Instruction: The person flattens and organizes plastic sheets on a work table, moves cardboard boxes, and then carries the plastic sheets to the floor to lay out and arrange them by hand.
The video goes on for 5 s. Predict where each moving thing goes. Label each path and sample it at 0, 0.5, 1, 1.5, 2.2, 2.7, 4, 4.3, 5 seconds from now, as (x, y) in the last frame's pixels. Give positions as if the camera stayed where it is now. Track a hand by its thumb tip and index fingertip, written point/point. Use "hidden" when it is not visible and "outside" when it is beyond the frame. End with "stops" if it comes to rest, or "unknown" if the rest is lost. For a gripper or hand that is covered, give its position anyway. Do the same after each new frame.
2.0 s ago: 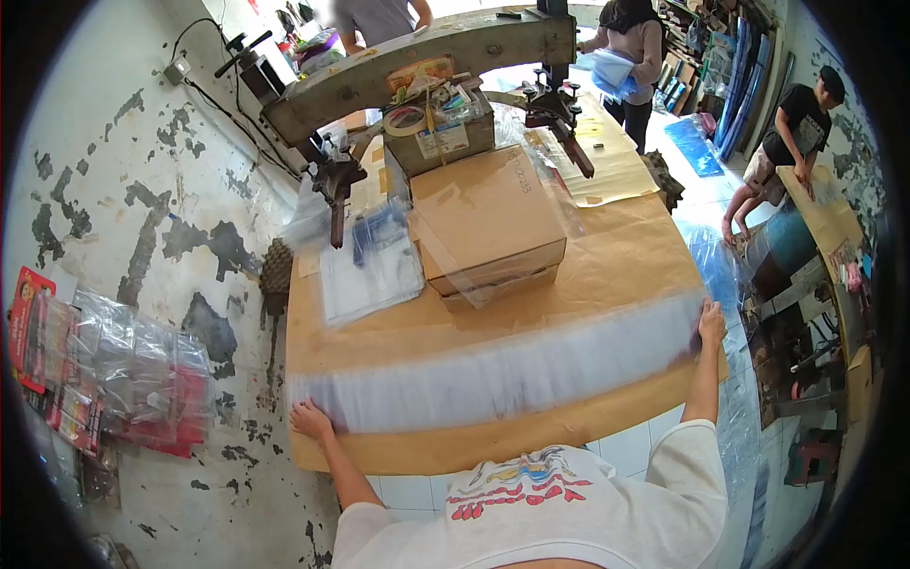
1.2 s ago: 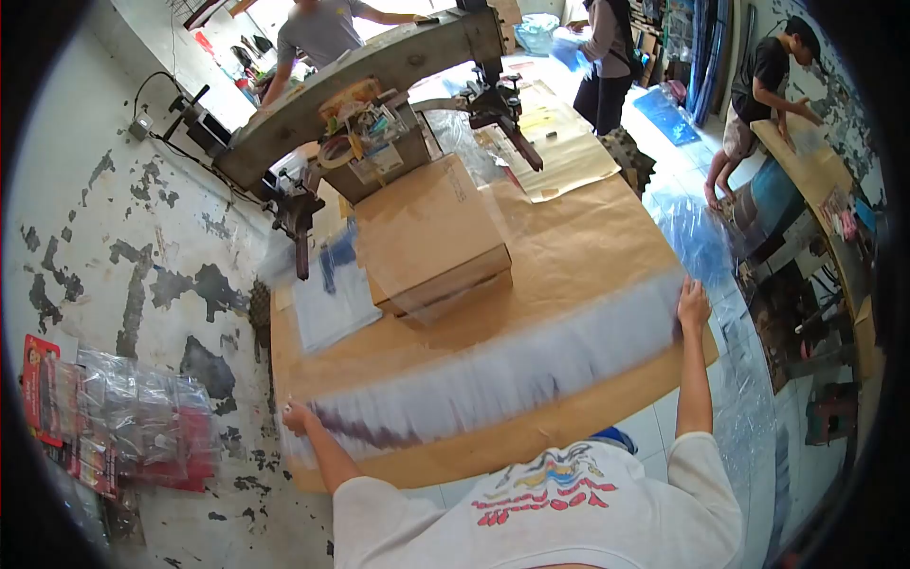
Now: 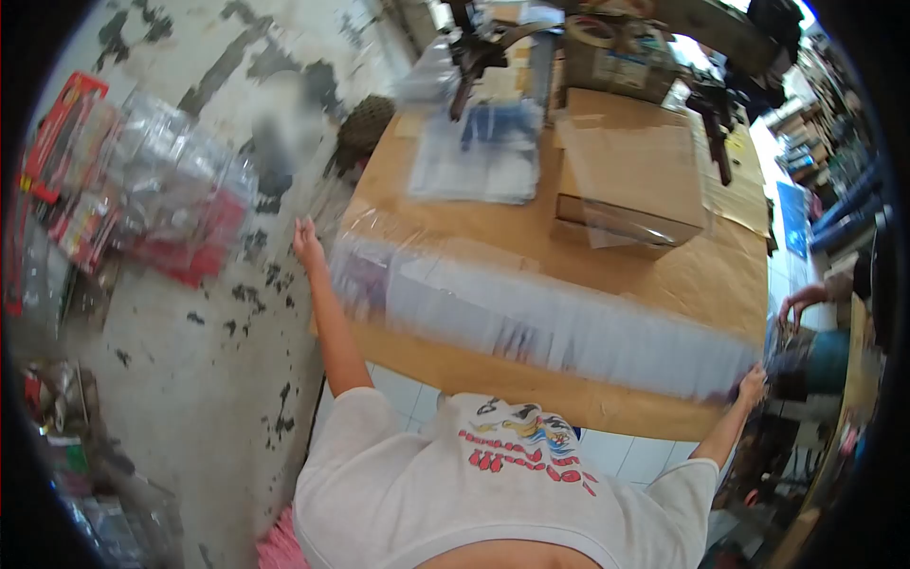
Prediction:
long translucent plastic sheets: (540, 324) (521, 317) (560, 331) (579, 331) (562, 323) (562, 324) (578, 327) (555, 322) (601, 329)
left hand: (306, 223)/(300, 221) (318, 278)/(311, 283) (333, 272)/(317, 277) (572, 306)/(564, 285) (728, 415)/(739, 390) (604, 330)/(601, 305) (400, 287)/(384, 267) (392, 292)/(379, 268) (391, 290)/(388, 267)
right hand: (760, 360)/(759, 372) (762, 361)/(762, 373) (760, 362)/(760, 369) (760, 366)/(763, 372) (754, 365)/(770, 358) (745, 366)/(751, 357) (607, 389)/(626, 387) (653, 479)/(700, 462) (532, 339)/(559, 331)

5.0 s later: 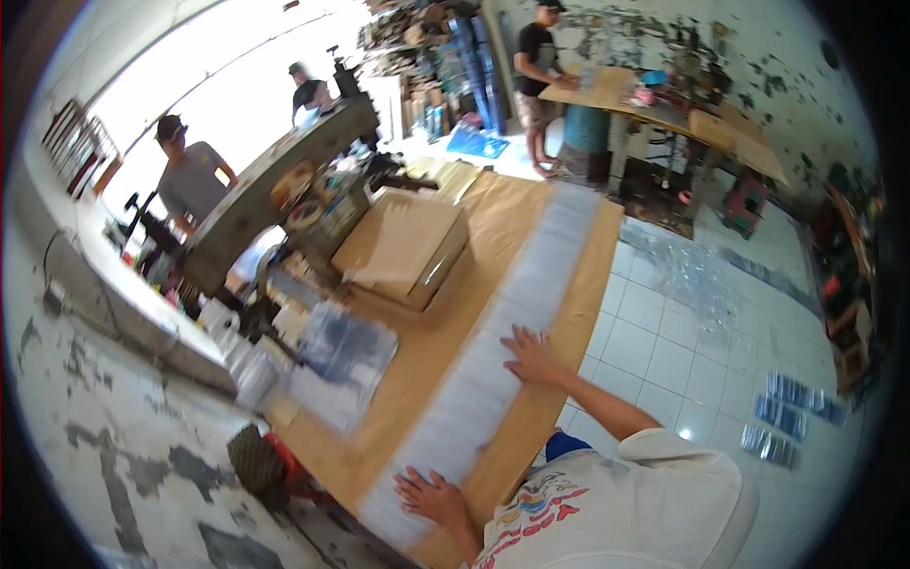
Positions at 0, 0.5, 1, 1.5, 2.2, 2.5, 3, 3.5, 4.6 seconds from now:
long translucent plastic sheets: (509, 327) (509, 327) (509, 327) (509, 327) (509, 327) (509, 327) (509, 327) (509, 327) (501, 356)
left hand: (431, 474)/(407, 471) (444, 463)/(416, 462) (437, 473)/(412, 470) (445, 470)/(423, 462) (455, 463)/(425, 455) (438, 471)/(412, 468) (431, 474)/(407, 471) (429, 471)/(404, 469) (399, 492)/(372, 498)
right hand: (508, 362)/(506, 339) (512, 361)/(511, 340) (511, 361)/(510, 341) (512, 361)/(512, 341) (512, 361)/(510, 342) (512, 361)/(511, 342) (507, 361)/(506, 342) (484, 374)/(484, 357) (395, 548)/(370, 539)

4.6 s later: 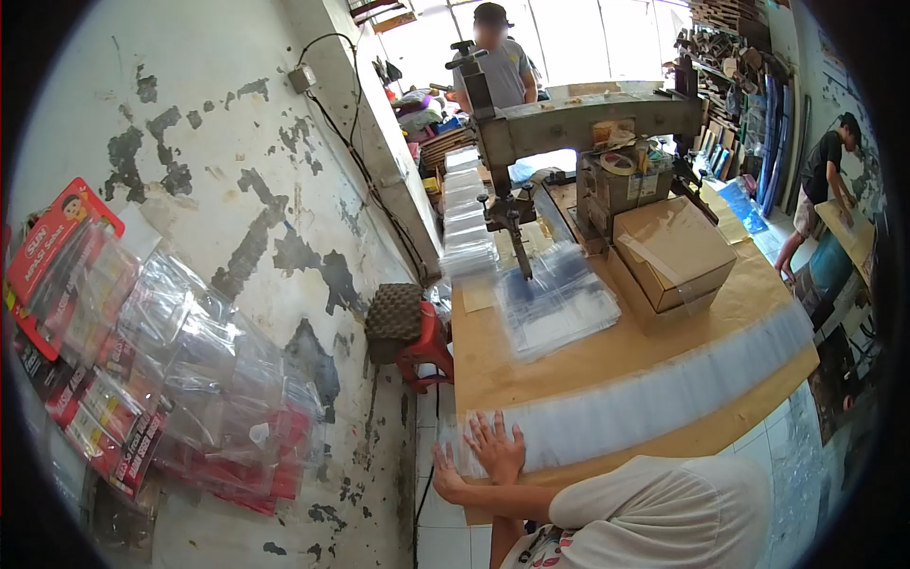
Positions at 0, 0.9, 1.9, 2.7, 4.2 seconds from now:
long translucent plastic sheets: (668, 398) (687, 376) (717, 370) (674, 395) (687, 391)
left hand: (516, 433)/(489, 420) (518, 426)/(500, 411) (509, 454)/(499, 439) (459, 397)/(441, 421) (529, 432)/(499, 439)
right hand: (453, 470)/(444, 447) (721, 310)/(736, 273) (802, 322)/(803, 315) stops

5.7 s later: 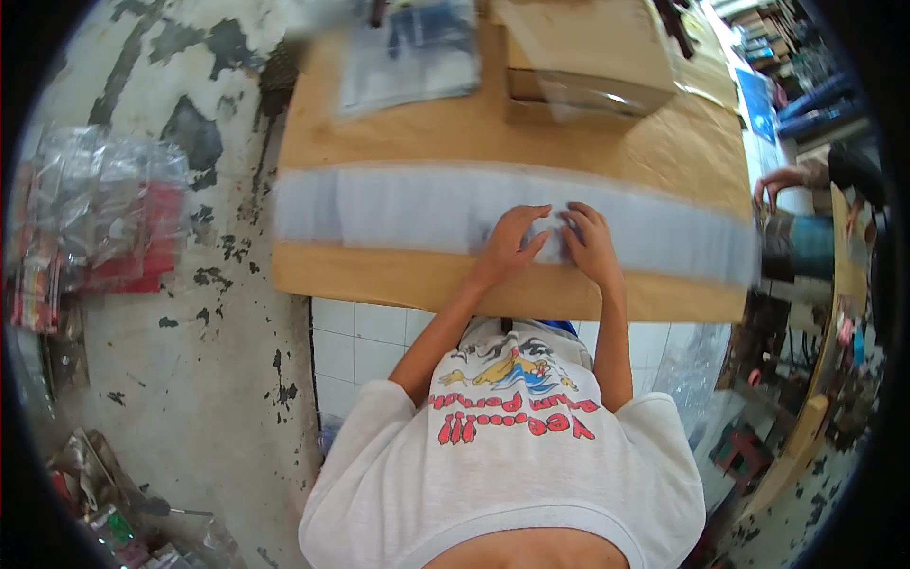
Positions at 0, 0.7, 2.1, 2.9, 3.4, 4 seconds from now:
long translucent plastic sheets: (519, 213) (406, 210) (461, 202) (607, 220) (555, 217) (537, 215)
left hand: (549, 242)/(548, 211) (314, 222)/(286, 209) (321, 215)/(295, 208) (316, 215)/(299, 205) (315, 234)/(311, 226) (280, 155)/(269, 180)
right hand: (569, 229)/(566, 213) (272, 250)/(271, 238) (595, 176)/(620, 143) (791, 241)/(793, 224) (759, 238)/(758, 226) (759, 238)/(761, 227)

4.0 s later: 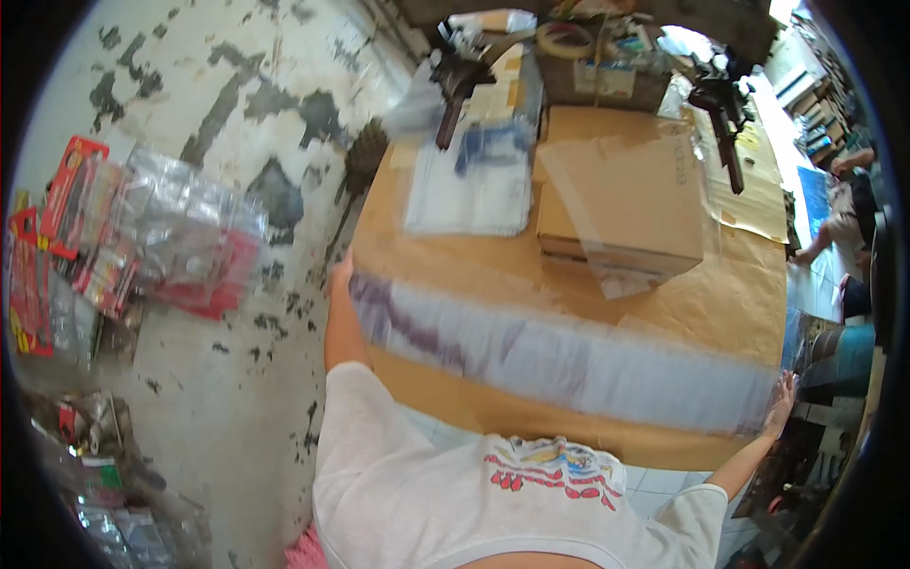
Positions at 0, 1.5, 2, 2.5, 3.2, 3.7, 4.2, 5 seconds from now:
long translucent plastic sheets: (557, 358) (593, 370) (599, 366) (610, 384) (609, 375) (597, 378) (546, 359) (522, 358)
left hand: (349, 248)/(337, 265) (537, 352)/(529, 322) (671, 440)/(692, 414) (672, 433)/(691, 413) (672, 435)/(692, 413) (523, 370)/(527, 334) (367, 311)/(353, 293) (322, 327)/(330, 329)
right hand: (786, 382)/(791, 369) (781, 380)/(786, 368) (784, 384)/(788, 374) (745, 458)/(759, 445) (755, 397)/(770, 398) (698, 400)/(714, 390) (417, 352)/(419, 343) (369, 295)/(376, 279)

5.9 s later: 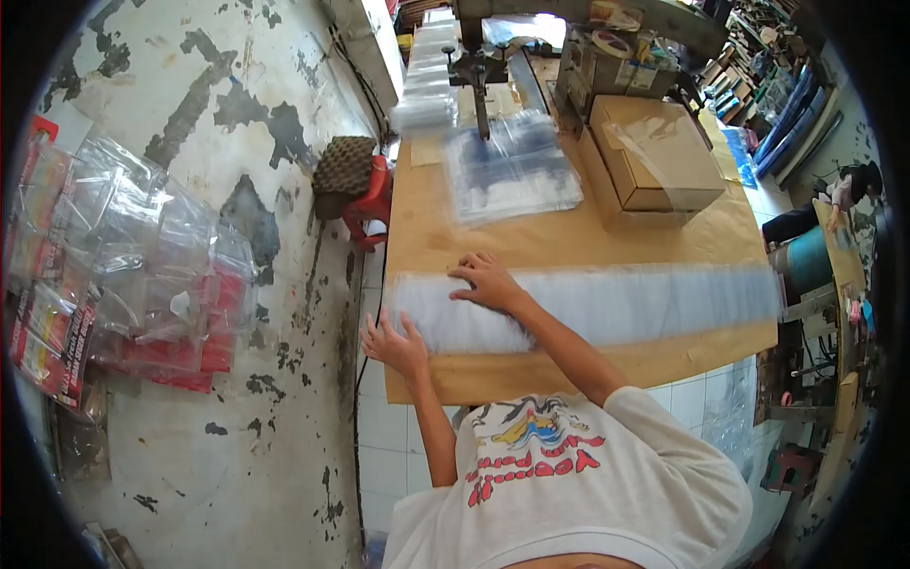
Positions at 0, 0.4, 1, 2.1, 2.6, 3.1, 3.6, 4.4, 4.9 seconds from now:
long translucent plastic sheets: (604, 303) (617, 307) (594, 302) (647, 306) (676, 297) (656, 296) (668, 300) (667, 300) (643, 301)
left hand: (406, 314)/(386, 309) (448, 325)/(418, 307) (451, 317)/(417, 303) stops
right hand: (454, 297)/(454, 275) (397, 318)/(386, 306) (397, 363)/(398, 334) (706, 291)/(724, 267) (797, 274)/(809, 256) (804, 278)/(808, 269) (784, 314)/(782, 306) (777, 308)/(778, 326) (751, 288)/(758, 283)

